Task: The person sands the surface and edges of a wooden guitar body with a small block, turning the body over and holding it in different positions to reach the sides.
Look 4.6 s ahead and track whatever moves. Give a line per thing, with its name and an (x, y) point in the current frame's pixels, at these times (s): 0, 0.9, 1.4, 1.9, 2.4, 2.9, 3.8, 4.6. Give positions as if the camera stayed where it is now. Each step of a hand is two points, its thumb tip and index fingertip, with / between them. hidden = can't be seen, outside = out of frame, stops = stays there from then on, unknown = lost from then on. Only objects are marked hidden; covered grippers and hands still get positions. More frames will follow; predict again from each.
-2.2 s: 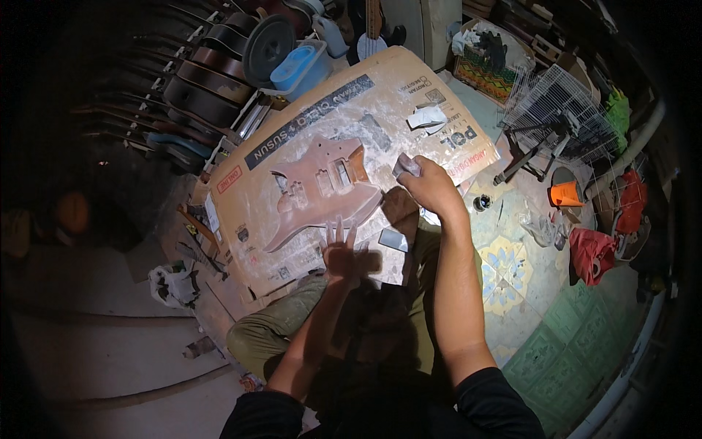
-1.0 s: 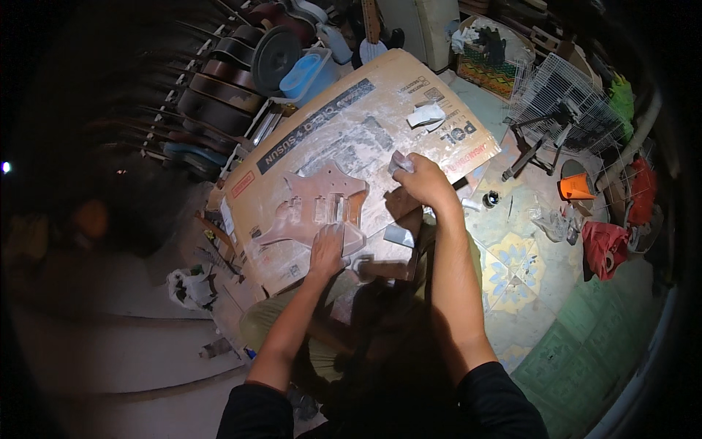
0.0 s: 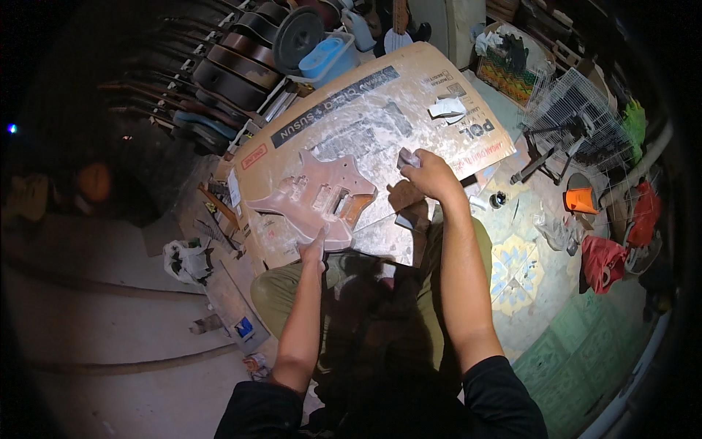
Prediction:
wooden guitar body: (318, 200) (308, 187) (310, 192) (315, 190) (322, 185) (317, 191) (311, 199) (312, 195)
small sandpaper-wrapped block: (408, 159) (375, 194) (373, 214) (376, 227) (376, 221) (370, 221) (374, 231) (377, 228)
left hand: (323, 227)/(300, 239) (297, 166)/(291, 154) (299, 166)/(285, 152) (302, 156)/(278, 141) (304, 147)/(279, 130) (297, 154)/(274, 133) (287, 164)/(266, 142) (290, 156)/(268, 136)
right hand: (404, 170)/(412, 164) (367, 197)/(371, 205) (369, 213)/(374, 213) (365, 228)/(373, 227) stops

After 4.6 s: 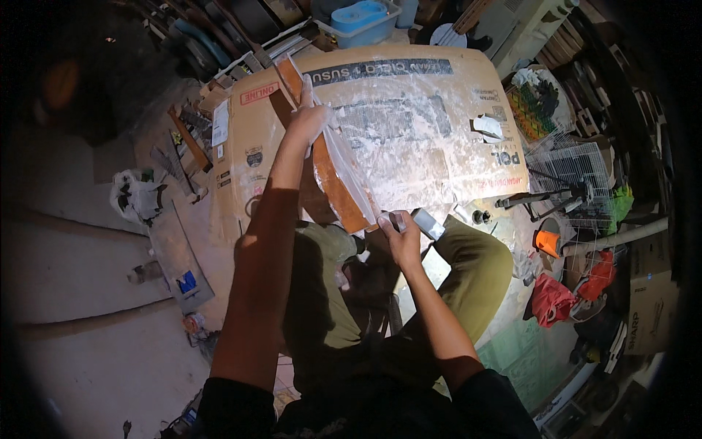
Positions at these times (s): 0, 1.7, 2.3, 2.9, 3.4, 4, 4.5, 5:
small sandpaper-wrapped block: (395, 221) (382, 208) (387, 212) (391, 222) (390, 217) (386, 225) (389, 216) (386, 206)

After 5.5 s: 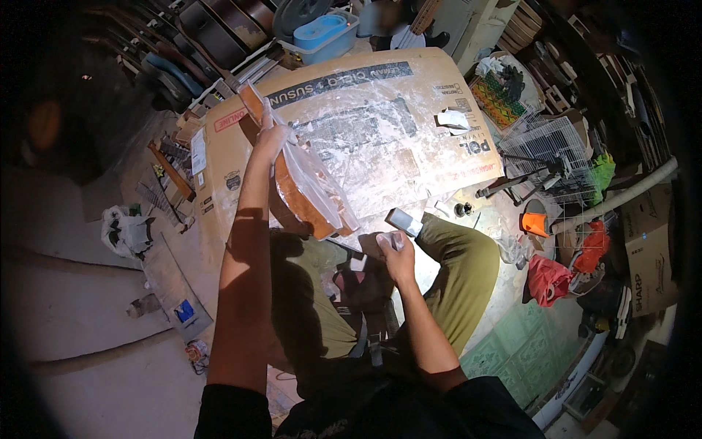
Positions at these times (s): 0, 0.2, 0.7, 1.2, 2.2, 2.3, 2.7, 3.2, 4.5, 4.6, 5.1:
small sandpaper-wrapped block: (394, 240) (373, 249) (384, 233) (386, 222) (370, 228) (365, 217) (363, 214) (368, 216) (371, 233) (384, 245) (371, 209)
left hand: (287, 129)/(264, 100) (301, 136)/(279, 103) (301, 128)/(277, 98) (302, 126)/(279, 98) (303, 132)/(279, 100) (303, 131)/(277, 100) (304, 129)/(282, 99) (305, 127)/(283, 97) (301, 135)/(276, 101) (301, 136)/(277, 104) (290, 136)/(264, 103)
right hand: (377, 238)/(382, 240) (369, 252)/(371, 227) (383, 239)/(381, 213) (376, 222)/(375, 221) (361, 230)/(365, 222) (358, 223)/(364, 218) (358, 218)/(365, 213) (362, 218)/(370, 214) (366, 235)/(375, 235) (375, 243)/(384, 245) (349, 217)/(372, 199)

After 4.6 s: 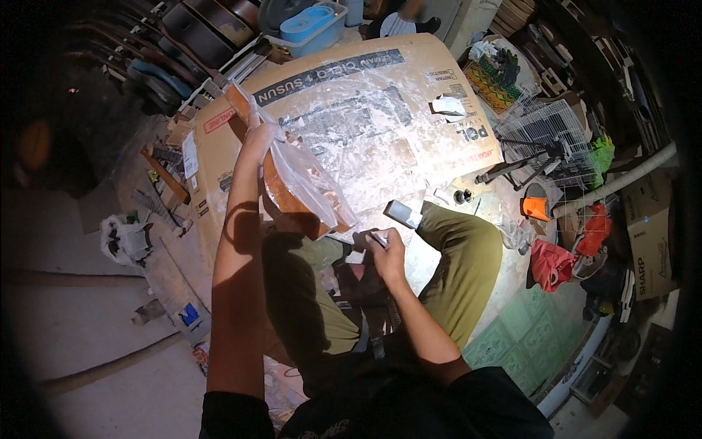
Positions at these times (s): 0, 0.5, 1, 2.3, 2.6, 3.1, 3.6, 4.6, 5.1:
small sandpaper-wrapped block: (378, 238) (362, 202) (385, 221) (356, 218) (358, 221) (359, 212) (359, 214) (384, 192) (344, 257)
left hand: (282, 133)/(255, 102) (270, 134)/(241, 102) (269, 140)/(239, 107) (277, 132)/(250, 102) (278, 134)/(249, 102) (287, 132)/(259, 101) (279, 128)/(253, 99) (286, 122)/(259, 94) (279, 131)/(250, 98)
right hand: (369, 237)/(378, 238) (339, 212)/(362, 192) (374, 220)/(376, 221) (355, 222)/(359, 216) (353, 226)/(360, 220) (355, 218)/(362, 212) (352, 215)/(361, 214) (379, 191)/(385, 192) (349, 261)/(347, 250)

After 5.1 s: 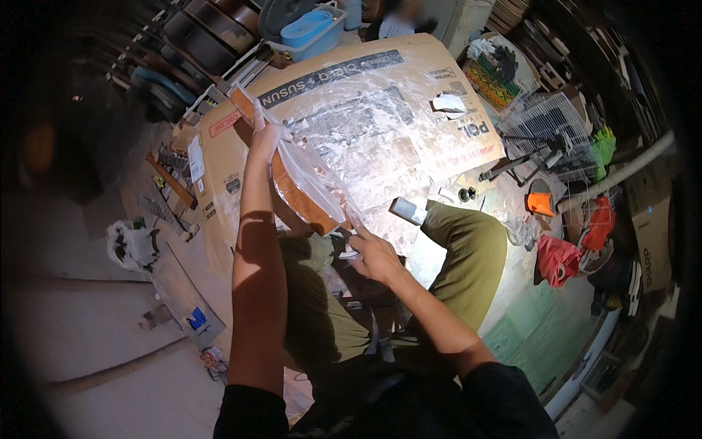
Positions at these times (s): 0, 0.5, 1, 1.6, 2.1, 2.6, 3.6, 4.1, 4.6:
wooden guitar body: (298, 173) (296, 178) (297, 180) (293, 179) (300, 165) (315, 143) (361, 152) (367, 156) (369, 156)
small sandpaper-wrapped block: (351, 255) (388, 245) (366, 263) (357, 267) (353, 274) (366, 261) (412, 209) (376, 197) (378, 200)
left hand: (285, 132)/(256, 102) (274, 133)/(252, 104) (283, 173)/(253, 152) (287, 192)/(236, 176) (264, 129)/(253, 107) (308, 129)/(257, 101) (356, 220)/(329, 168) (356, 227)/(337, 176) (363, 228)/(341, 178)
right hand: (357, 259)/(354, 248) (391, 252)/(394, 240) (370, 267)/(370, 257) (364, 276)/(362, 266) (364, 281)/(362, 276) (370, 272)/(368, 261) (398, 212)/(394, 210) (363, 200)/(369, 195) (364, 203)/(376, 201)

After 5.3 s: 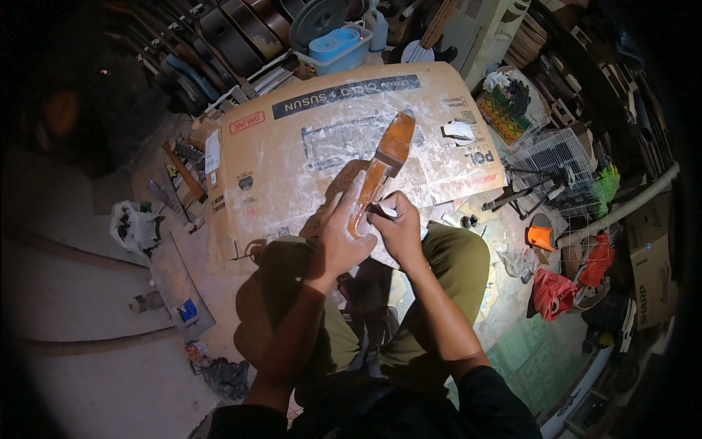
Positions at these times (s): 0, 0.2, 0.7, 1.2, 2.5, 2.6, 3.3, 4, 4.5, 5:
wooden guitar body: (383, 170) (384, 170) (378, 170) (379, 170) (402, 182) (399, 180) (403, 184) (396, 183) stops
small sandpaper-wrapped block: (383, 211) (383, 212) (422, 221) (395, 221) (412, 232) (412, 230) (385, 239) (385, 232) (379, 238) (373, 247)
left hand: (367, 232)/(359, 178) (367, 231)/(360, 179) (363, 231)/(352, 175) (365, 232)/(354, 177) (373, 240)/(379, 185) (372, 239)/(377, 184) (377, 242)/(375, 188) (368, 246)/(365, 191) stops
right hand: (370, 216)/(379, 216) (371, 211)/(378, 211) (420, 224)/(416, 207) (389, 230)/(390, 216) (414, 243)/(405, 225) (416, 241)/(407, 222) (388, 244)/(382, 231) (382, 256)/(373, 233) stops

